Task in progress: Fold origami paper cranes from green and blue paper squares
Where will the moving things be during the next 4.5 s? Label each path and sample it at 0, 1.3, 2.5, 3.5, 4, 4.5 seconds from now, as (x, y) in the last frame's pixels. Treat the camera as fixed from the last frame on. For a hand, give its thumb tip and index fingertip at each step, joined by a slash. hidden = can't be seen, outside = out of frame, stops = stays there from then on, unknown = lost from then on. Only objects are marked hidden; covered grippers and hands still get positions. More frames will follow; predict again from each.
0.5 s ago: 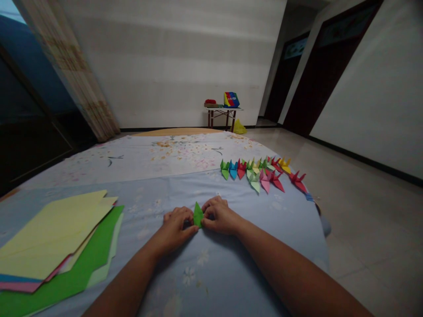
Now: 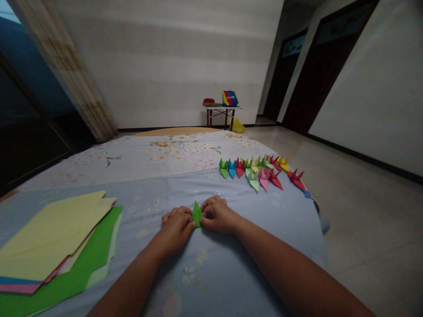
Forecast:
left hand: (195, 223)/(194, 228) (192, 220)/(189, 221) (196, 223)/(196, 218) stops
right hand: (202, 223)/(205, 224) (200, 221)/(204, 213) (200, 213)/(206, 211) (198, 216)/(196, 212) stops

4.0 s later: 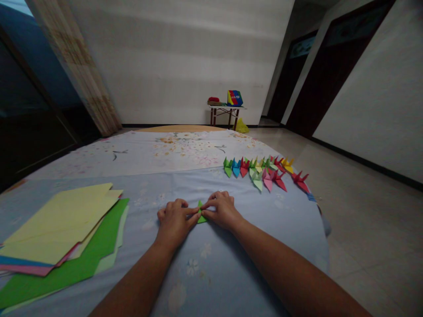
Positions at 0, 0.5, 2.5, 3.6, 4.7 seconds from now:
green folded origami paper: (201, 213) (201, 212) hidden (203, 195) (200, 194)
right hand: (201, 213)/(202, 209) (203, 213)/(202, 209) (201, 216)/(205, 198) (209, 202)/(205, 191) (205, 206)/(204, 193)

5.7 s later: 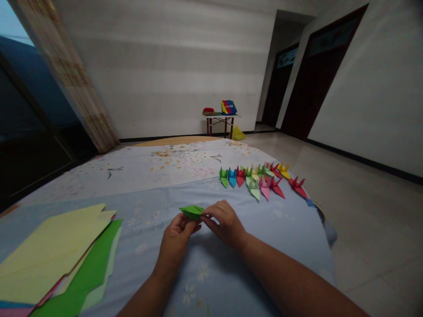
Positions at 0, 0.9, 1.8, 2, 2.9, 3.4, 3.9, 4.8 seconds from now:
green folded origami paper: (193, 212) (193, 213) (194, 213) (194, 213) (203, 208) (199, 212) stops
left hand: (198, 219)/(197, 212) (195, 221)/(197, 213) (200, 222)/(200, 216) (200, 222)/(201, 215) (197, 221)/(200, 214) (201, 220)/(196, 217) (206, 226)/(198, 215) (197, 222)/(191, 212)

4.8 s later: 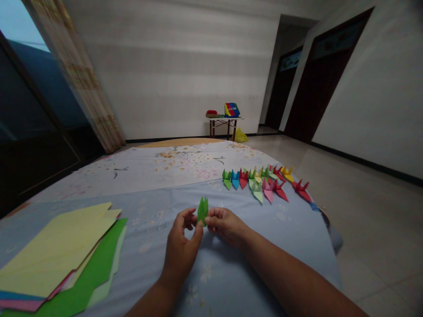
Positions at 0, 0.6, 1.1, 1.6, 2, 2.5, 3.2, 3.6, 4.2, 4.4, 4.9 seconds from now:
green folded origami paper: (202, 212) (203, 216) (206, 221) stops
left hand: (201, 222)/(195, 212) (201, 221)/(196, 218) (205, 236)/(210, 229) (210, 246)/(212, 229) (210, 247)/(212, 230) (212, 249)/(212, 229) (213, 249)/(211, 230) (215, 255)/(209, 231) (211, 244)/(211, 229) (201, 232)/(201, 221) (202, 231)/(201, 231)
right hand: (205, 221)/(208, 221) (207, 219)/(209, 217) (211, 225)/(210, 215) (209, 222)/(213, 210) (209, 215)/(215, 208) (203, 216)/(211, 205) (208, 215)/(214, 207) (208, 220)/(214, 215) (210, 219)/(214, 216) (209, 221)/(213, 218) (211, 216)/(215, 220)

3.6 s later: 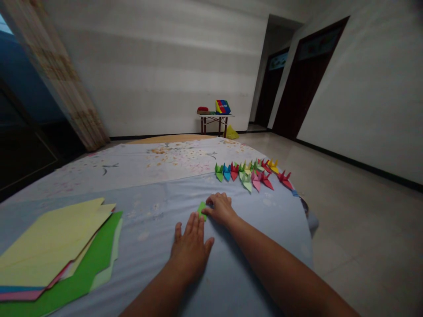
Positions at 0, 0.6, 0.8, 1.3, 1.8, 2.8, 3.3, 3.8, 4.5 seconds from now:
green folded origami paper: (202, 211) (202, 211) (200, 213) (201, 213) (199, 210) (199, 203) (199, 204) (198, 207) (197, 214)
left hand: (210, 239)/(203, 219) (205, 229)/(205, 217) (196, 220)/(195, 211) (197, 218)/(196, 219) (196, 217)/(195, 217) (199, 209)/(195, 204) (198, 211)/(195, 205) (194, 208)/(194, 204) (198, 213)/(196, 208)
right hand: (202, 209)/(207, 205) (204, 209)/(208, 206) (203, 210)/(206, 208) (205, 205)/(208, 209) (203, 207)/(204, 210) (202, 206)/(203, 201) (201, 209)/(203, 208) (200, 214)/(200, 213) (204, 211)/(201, 207)

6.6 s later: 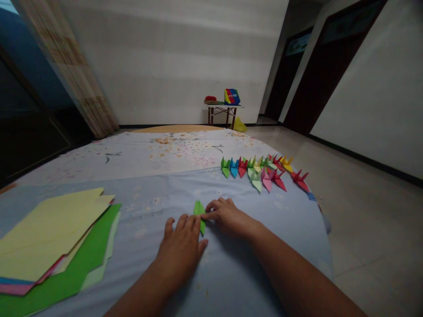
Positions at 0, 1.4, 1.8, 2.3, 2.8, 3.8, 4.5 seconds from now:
green folded origami paper: (200, 217) (198, 212) (192, 207) (199, 202) (203, 204) (197, 206) (196, 206)
left hand: (203, 239)/(203, 220) (204, 222)/(198, 222) (199, 214)/(197, 206) (202, 212)/(200, 208) (207, 215)/(205, 212) (202, 209)/(204, 208) (200, 204)/(201, 209)
right hand: (215, 221)/(199, 220) (212, 217)/(203, 213) (212, 214)/(197, 199) (209, 200)/(208, 195) (209, 201)/(211, 195) (203, 215)/(201, 215) (208, 208)/(204, 201)

